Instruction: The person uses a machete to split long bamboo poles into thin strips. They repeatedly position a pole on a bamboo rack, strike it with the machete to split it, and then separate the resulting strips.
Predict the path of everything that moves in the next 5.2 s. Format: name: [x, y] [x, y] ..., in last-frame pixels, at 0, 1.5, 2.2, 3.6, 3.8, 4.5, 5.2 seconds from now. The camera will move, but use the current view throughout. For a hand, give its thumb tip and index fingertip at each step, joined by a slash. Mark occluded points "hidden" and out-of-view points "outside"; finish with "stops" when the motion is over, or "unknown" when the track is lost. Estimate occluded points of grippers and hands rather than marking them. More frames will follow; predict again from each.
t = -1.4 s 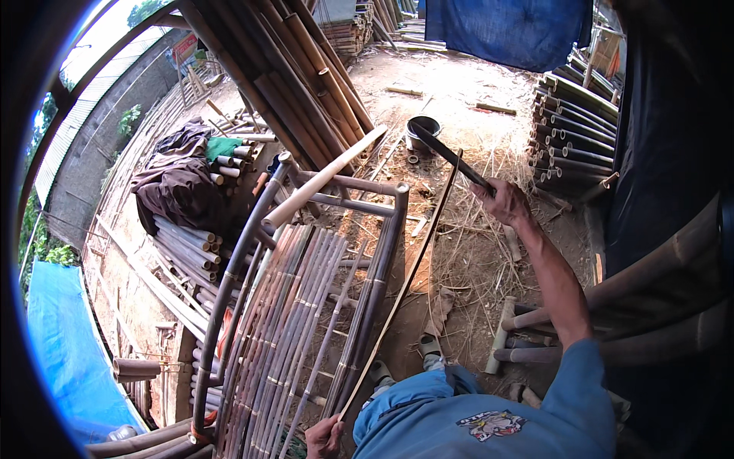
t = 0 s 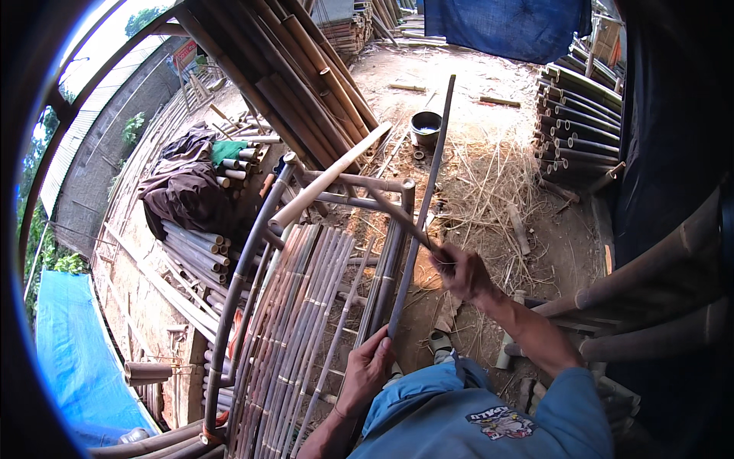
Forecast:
machete: [417, 233] [397, 283] [534, 122] [453, 244] [411, 281] [389, 195] [412, 250]
long thin bamboo strip: [417, 229] [402, 214] [445, 294] [326, 207] [245, 325] [384, 264] [388, 264]
left hand: [389, 339]/[392, 324] [368, 323]/[381, 309] [344, 431]/[363, 420] [352, 321]/[343, 312] [360, 280]/[352, 270] [353, 374]/[362, 367] [367, 388]/[367, 377]
right hand: [427, 265]/[440, 263] [413, 293]/[434, 276] [536, 141]/[542, 169] [446, 257]/[448, 261] [402, 286]/[398, 298] [393, 227]/[405, 231] [415, 265]/[439, 255]

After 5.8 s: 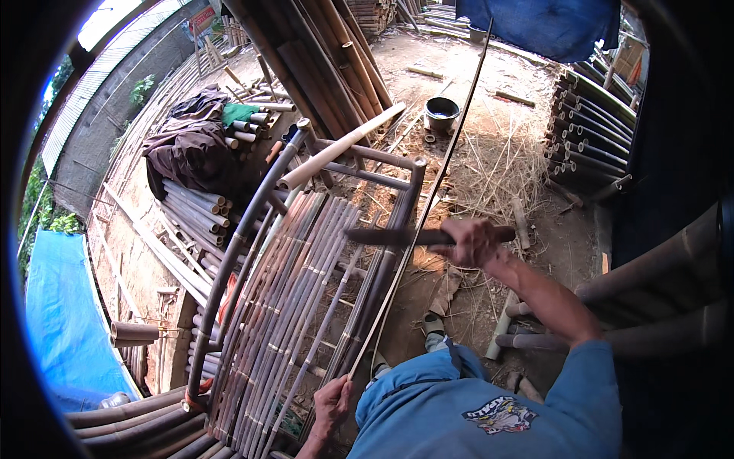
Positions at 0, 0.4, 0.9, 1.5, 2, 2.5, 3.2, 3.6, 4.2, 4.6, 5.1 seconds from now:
machete: [424, 238] [512, 128] [436, 211] [432, 216] [421, 252] [530, 114] [412, 284] [464, 215] [396, 305] [434, 245] [498, 188]
long thin bamboo strip: [417, 229] [435, 228] [405, 219] [415, 206] [430, 219] [449, 224] [414, 221] [429, 244] [412, 230] [415, 238] [446, 254]
left hand: [348, 386]/[349, 380] [321, 413]/[320, 418] [377, 319]/[385, 315] [382, 332]/[385, 319] [357, 392]/[362, 378] [325, 422]/[325, 426] [388, 326]/[390, 316] [372, 382]/[373, 369] [376, 342]/[383, 330] [362, 387]/[368, 373] [348, 433]/[356, 423]
right hand: [439, 241]/[454, 231] [515, 140]/[531, 150] [452, 234]/[470, 240] [437, 241]/[455, 245] [443, 243]/[458, 235] [533, 129]/[546, 145] [416, 297]/[435, 286] [463, 227]/[481, 231] [401, 323]/[427, 305] [443, 258]/[464, 253] [477, 186]/[481, 193]

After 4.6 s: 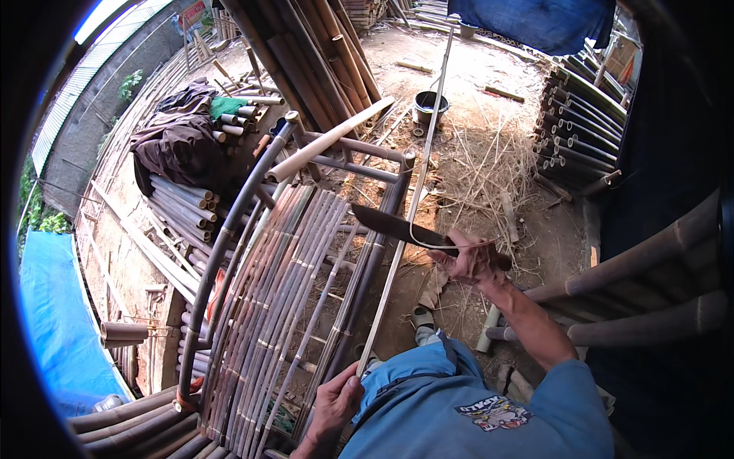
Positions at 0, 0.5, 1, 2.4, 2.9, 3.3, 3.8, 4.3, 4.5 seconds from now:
machete: [427, 238] [491, 180] [395, 219] [398, 270] [434, 205] [491, 174] [393, 264] [430, 210] [417, 209]
long thin bamboo strip: [407, 229] [440, 246] [383, 246] [395, 253] [419, 247] [445, 257] [391, 244] [402, 258] [398, 260]
left hand: [356, 383]/[362, 368] [344, 430]/[351, 419] [379, 313]/[384, 301] [362, 356]/[369, 347] [374, 368]/[380, 358] [351, 412]/[357, 409] [378, 308]/[388, 308] [382, 337]/[389, 342] [380, 345]/[388, 347]
right hand: [436, 250]/[457, 245] [470, 178]/[473, 186] [405, 246]/[420, 241] [408, 282]/[430, 272] [442, 229]/[458, 232] [484, 177]/[476, 196] [402, 272]/[421, 261] [423, 240]/[441, 233] [425, 239]/[438, 246]

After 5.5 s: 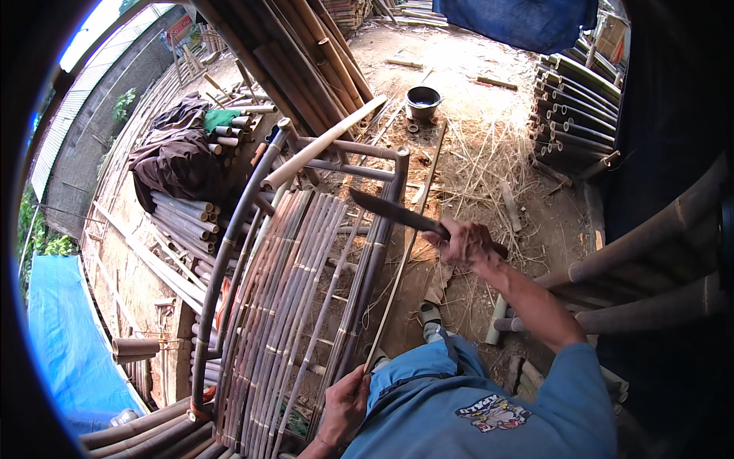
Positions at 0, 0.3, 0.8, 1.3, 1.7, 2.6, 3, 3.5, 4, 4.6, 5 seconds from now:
machete: [424, 224] [508, 144] [431, 193] [485, 144] [477, 184] [396, 251] [399, 259] [450, 170] [511, 122] [422, 226] [445, 210]
long thin bamboo strip: [399, 275] [426, 280] [412, 262] [429, 276] [385, 286] [382, 263] [390, 268] [416, 265] [406, 282] [420, 222] [442, 227]
left hand: [367, 382]/[368, 370] [352, 417]/[354, 406] [373, 367]/[378, 350] [357, 414]/[365, 398] [350, 384]/[362, 379] [374, 335]/[375, 322] [372, 363]/[373, 348] [368, 390]/[370, 376] [339, 422]/[342, 417] [408, 290]/[408, 279] [429, 321]/[425, 304]
right hand: [428, 236]/[448, 234] [505, 158]/[514, 178] [430, 224]/[447, 225] [493, 160]/[502, 175] [472, 187]/[467, 203] [395, 284]/[417, 275] [413, 256]/[434, 255] [455, 189]/[468, 196] [511, 134]/[524, 156] [430, 256]/[442, 252] [459, 227]/[464, 234]

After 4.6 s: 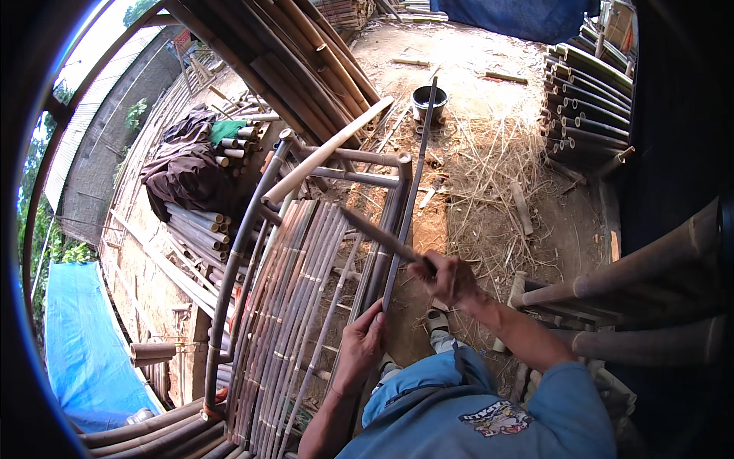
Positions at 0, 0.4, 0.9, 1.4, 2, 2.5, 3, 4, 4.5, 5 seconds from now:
machete: [401, 250] [427, 232] [420, 210] [473, 168] [353, 353] [356, 267] [367, 257] [316, 287] [347, 329] [373, 318]
long thin bamboo strip: [399, 247] [422, 251] [410, 278] [390, 333] [271, 432] [296, 374] [306, 359] [309, 403] [330, 394] [331, 391]
left hand: [383, 316]/[387, 303] [402, 348]/[402, 330] [381, 399]/[379, 380] outside outside outside outside [298, 444]/[302, 444] [318, 420]/[317, 431] [321, 418]/[327, 421]
right hand: [406, 282]/[425, 275] [439, 252]/[450, 255] [422, 244]/[437, 243] [467, 176]/[478, 197] [341, 353]/[353, 358] [348, 272]/[352, 273] [358, 260]/[361, 261] [311, 289]/[314, 287] [352, 336]/[359, 336] [378, 325]/[386, 324]

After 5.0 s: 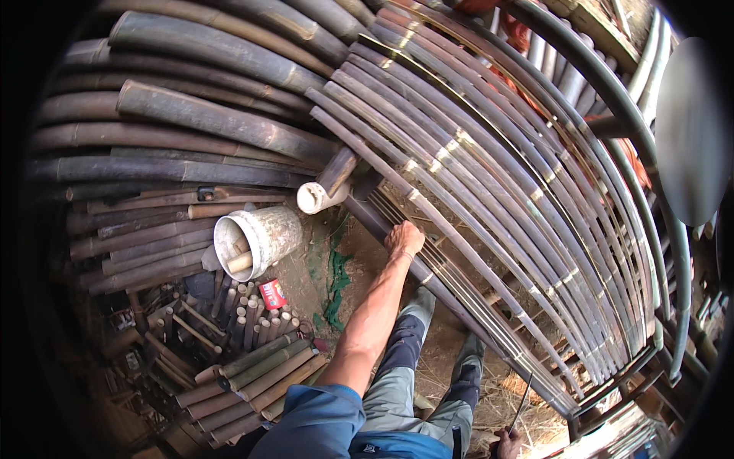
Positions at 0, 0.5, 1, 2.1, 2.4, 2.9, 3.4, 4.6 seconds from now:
machete: [513, 425] [509, 436] [582, 415] [552, 404] [522, 425] outside outside hidden
long thin bamboo strip: [464, 247] [469, 287] [504, 316] [492, 314] [433, 354] [458, 405] hidden outside
left hand: [419, 232]/[409, 230] [426, 274]/[440, 251] [501, 360]/[518, 337] [530, 354]/[530, 342] outside/[542, 446] unknown
right hand: [503, 430]/[498, 430] [496, 443]/[511, 436] [573, 422]/[579, 419] [531, 424]/[542, 420] [496, 448]/[506, 440] outside outside unknown

